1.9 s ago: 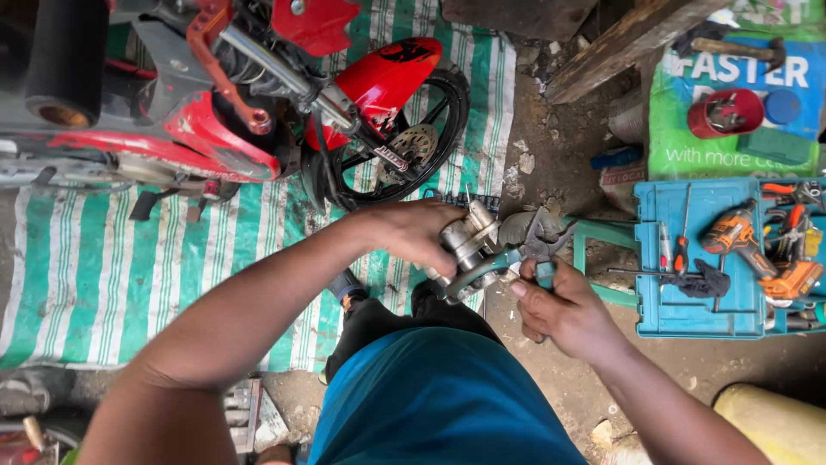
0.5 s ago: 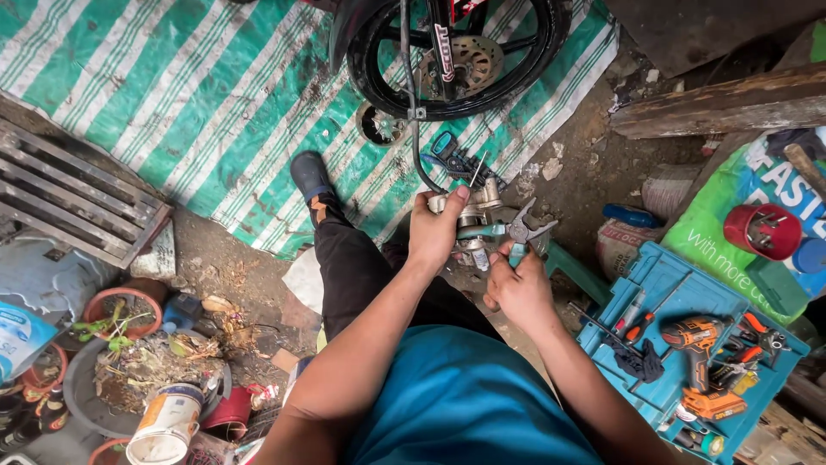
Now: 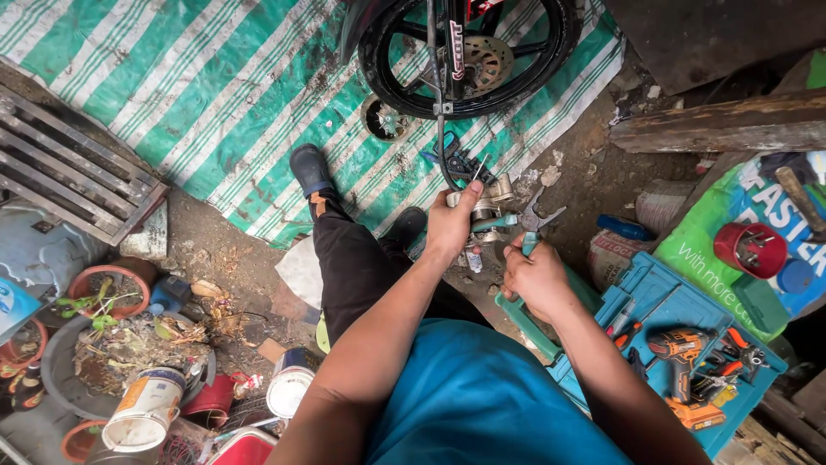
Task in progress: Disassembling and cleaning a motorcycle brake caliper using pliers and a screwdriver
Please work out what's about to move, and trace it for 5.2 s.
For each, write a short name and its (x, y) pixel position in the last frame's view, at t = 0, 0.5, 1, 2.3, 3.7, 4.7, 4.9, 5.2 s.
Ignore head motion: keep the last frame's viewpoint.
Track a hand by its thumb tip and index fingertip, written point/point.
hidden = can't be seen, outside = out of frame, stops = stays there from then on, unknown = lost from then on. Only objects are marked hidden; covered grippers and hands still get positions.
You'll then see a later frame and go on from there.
silver brake caliper: (485, 214) (488, 210) (468, 205) (457, 213) (478, 209) (517, 250) (521, 253) (534, 247)
teal-handled pliers: (525, 225) (528, 225) (498, 238) (490, 231) (524, 234) (544, 286) (539, 289) (573, 283)
left hand: (477, 186)/(462, 197) (482, 186)/(463, 196) (412, 208)/(452, 210) (467, 198)/(447, 202) (491, 202)/(463, 198) (513, 227)/(541, 216) (525, 226)/(543, 218) (531, 213)/(550, 211)
right hand: (510, 246)/(507, 251) (506, 250)/(510, 251) (476, 235)/(488, 266) (477, 240)/(484, 262) (507, 237)/(511, 250) (565, 290)/(543, 289) (564, 300)/(537, 289) (527, 338)/(507, 323)

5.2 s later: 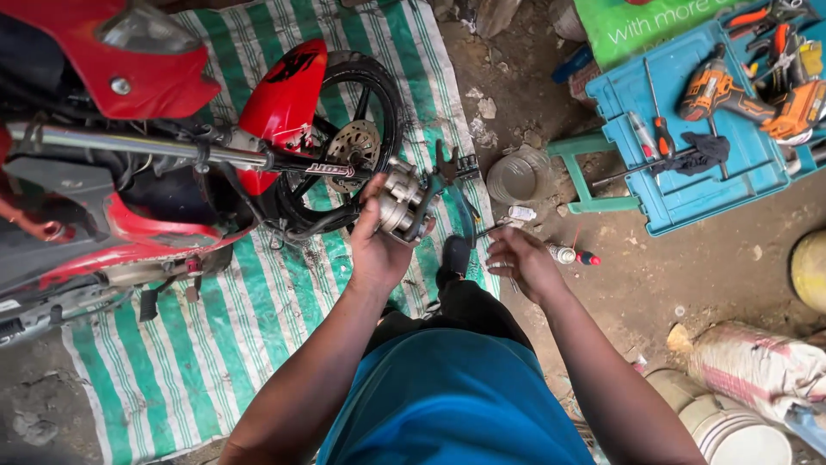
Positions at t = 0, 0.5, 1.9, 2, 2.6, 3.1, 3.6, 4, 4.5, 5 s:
silver brake caliper: (403, 203) (416, 193) (406, 164) (401, 165) (362, 127) (331, 114) (339, 112) (341, 107) (349, 114) (342, 118)
teal-handled pliers: (448, 185) (471, 179) (430, 145) (428, 146) (391, 90) (357, 64) (364, 58) (369, 48) (369, 58) (361, 62)
long screwdriver with orange and black handle: (659, 123) (659, 123) (659, 123) (659, 123) (517, 193) (419, 216) (432, 199) (451, 191) (465, 184) (460, 178)
left hand: (369, 197)/(381, 176) (387, 176)/(412, 160) (385, 154)/(384, 142) (382, 154)/(376, 144) (333, 123)/(337, 98) (296, 113)/(299, 84) (296, 114)/(306, 78) (305, 111)/(310, 74) (316, 116)/(318, 83) (310, 122)/(313, 91)
right hand: (509, 226)/(492, 235) (546, 279)/(539, 280) unknown

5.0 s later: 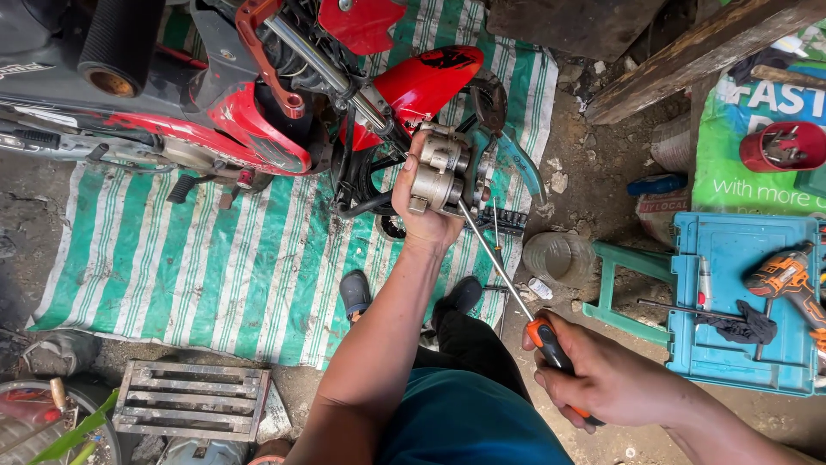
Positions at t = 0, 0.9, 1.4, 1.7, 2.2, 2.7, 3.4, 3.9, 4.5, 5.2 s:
silver brake caliper: (441, 173) (409, 189) (404, 242) (407, 246) (409, 242) (401, 232) (393, 245) (407, 240) (415, 221) (400, 188)
teal-handled pliers: (496, 133) (470, 171) (474, 279) (471, 287) (478, 274) (457, 271) (448, 281) (466, 258) (470, 221) (452, 177)
long screwdriver with orange and black handle: (530, 320) (539, 360) (579, 318) (572, 303) (552, 318) (520, 313) (501, 324) (493, 329) (530, 341) (438, 315)
left hand: (409, 160)/(430, 129) (378, 164)/(421, 145) (392, 190)/(440, 212) (397, 192)/(446, 215) (397, 202)/(442, 208) (337, 205)/(413, 201) (384, 234)/(404, 232) (395, 229)/(401, 216) (391, 209)/(408, 191) (392, 192)/(371, 184)
right hand: (549, 385)/(534, 360) (546, 420)/(522, 387) (588, 342)/(593, 329) (584, 325)/(594, 317) (551, 338)/(564, 347) (519, 329)/(535, 334) (501, 341)/(518, 331) (490, 344)/(506, 342) (530, 378)/(525, 370) (428, 355)/(418, 326)

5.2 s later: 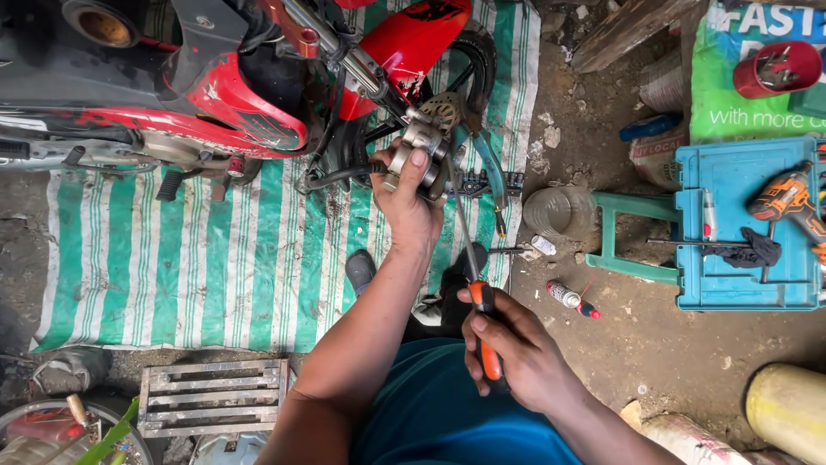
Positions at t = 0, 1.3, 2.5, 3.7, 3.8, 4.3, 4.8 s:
silver brake caliper: (421, 158) (422, 158) (418, 152) (411, 151) (412, 152) (424, 172) (441, 200)
teal-handled pliers: (474, 138) (478, 127) (480, 124) (472, 117) (469, 121) (477, 161) (501, 207)
long screwdriver with orange and black handle: (476, 282) (477, 281) (486, 280) (486, 273) (491, 267) (572, 279) (563, 174)
left hand: (415, 161)/(388, 158) (414, 166)/(408, 125) (416, 163)/(402, 119) (412, 164)/(404, 109) (416, 164)/(400, 112) (406, 169)/(418, 139) (432, 208)/(448, 158)
right hand: (477, 321)/(460, 295) (471, 334)/(464, 307) (481, 329)/(473, 309) (491, 326)/(485, 311) (493, 321)/(486, 302) (555, 313)/(555, 311) (511, 202)/(523, 189)

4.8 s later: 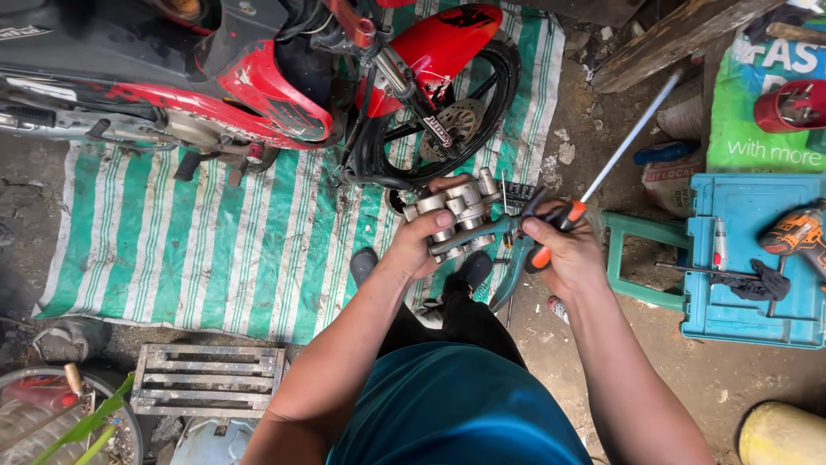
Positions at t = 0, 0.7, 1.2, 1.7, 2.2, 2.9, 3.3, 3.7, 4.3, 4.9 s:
silver brake caliper: (456, 217) (439, 214) (430, 170) (441, 164) (441, 171) (444, 168) (443, 168) (443, 164) (445, 165) (450, 206)
teal-handled pliers: (515, 230) (504, 222) (480, 149) (496, 146) (499, 148) (503, 148) (500, 149) (501, 142) (497, 147) (520, 210)
long screwdriver with orange and black handle: (581, 203) (613, 232) (516, 330) (495, 312) (499, 322) (510, 328) (515, 325) (525, 317) (537, 311) (624, 242)
left hand: (447, 224)/(467, 175) (426, 218)/(443, 170) (386, 181)/(417, 141) (417, 145)/(433, 122) (405, 149)/(434, 124) (422, 152)/(442, 112) (418, 152)/(440, 112) (421, 149)/(442, 111) (424, 153)/(441, 114) (420, 166)/(482, 144)
right hand: (525, 224)/(539, 213) (575, 242)/(585, 234) (525, 366)/(507, 342) (483, 365)/(479, 328) (488, 377)/(493, 351) (505, 392)/(505, 368) (520, 394)/(518, 370) (541, 388)/(534, 364) (557, 382)/(558, 360) (580, 266)/(589, 264)

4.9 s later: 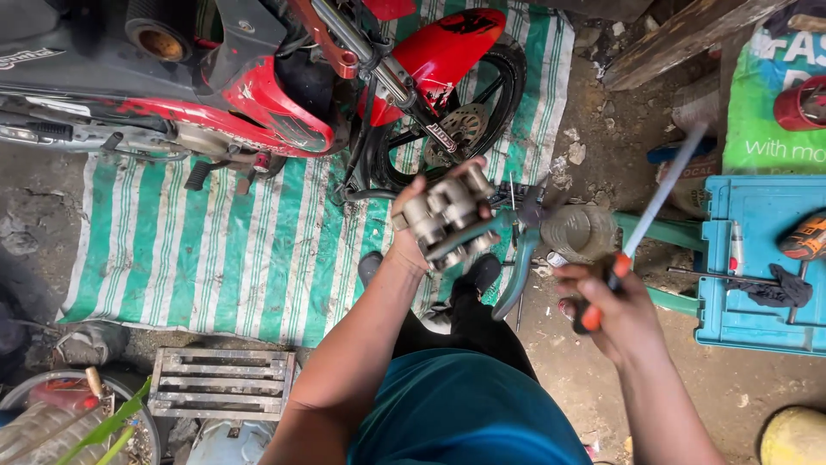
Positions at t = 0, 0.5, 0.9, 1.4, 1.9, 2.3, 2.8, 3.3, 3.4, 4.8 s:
silver brake caliper: (448, 217) (470, 231) (471, 241) (461, 246) (462, 247) (465, 248) (462, 236) (451, 217) (447, 219) (455, 233)
teal-handled pliers: (519, 222) (541, 245) (536, 246) (521, 258) (516, 264) (524, 259) (517, 253) (497, 221) (500, 218) (498, 256)
long screwdriver with orange and black handle: (627, 256) (590, 217) (600, 219) (578, 247) (568, 258) (578, 251) (588, 251) (613, 333) (595, 323) (517, 229)
left hand: (418, 178)/(482, 155) (408, 182)/(499, 188) (463, 237)/(462, 203) (475, 268)/(438, 236) (488, 260)/(451, 241) (423, 208)/(459, 219) (436, 245)/(452, 202) (439, 218)/(441, 189) (439, 218)/(437, 191) (454, 240)/(444, 217)
right hand: (582, 279)/(591, 277) (550, 248)/(549, 243) (535, 255)/(554, 240) (514, 277)/(534, 259) (508, 274)/(518, 268) (525, 263)/(536, 259) (555, 250)/(555, 249) (670, 402)/(667, 364) (642, 380)/(641, 340) (543, 170)/(563, 187)

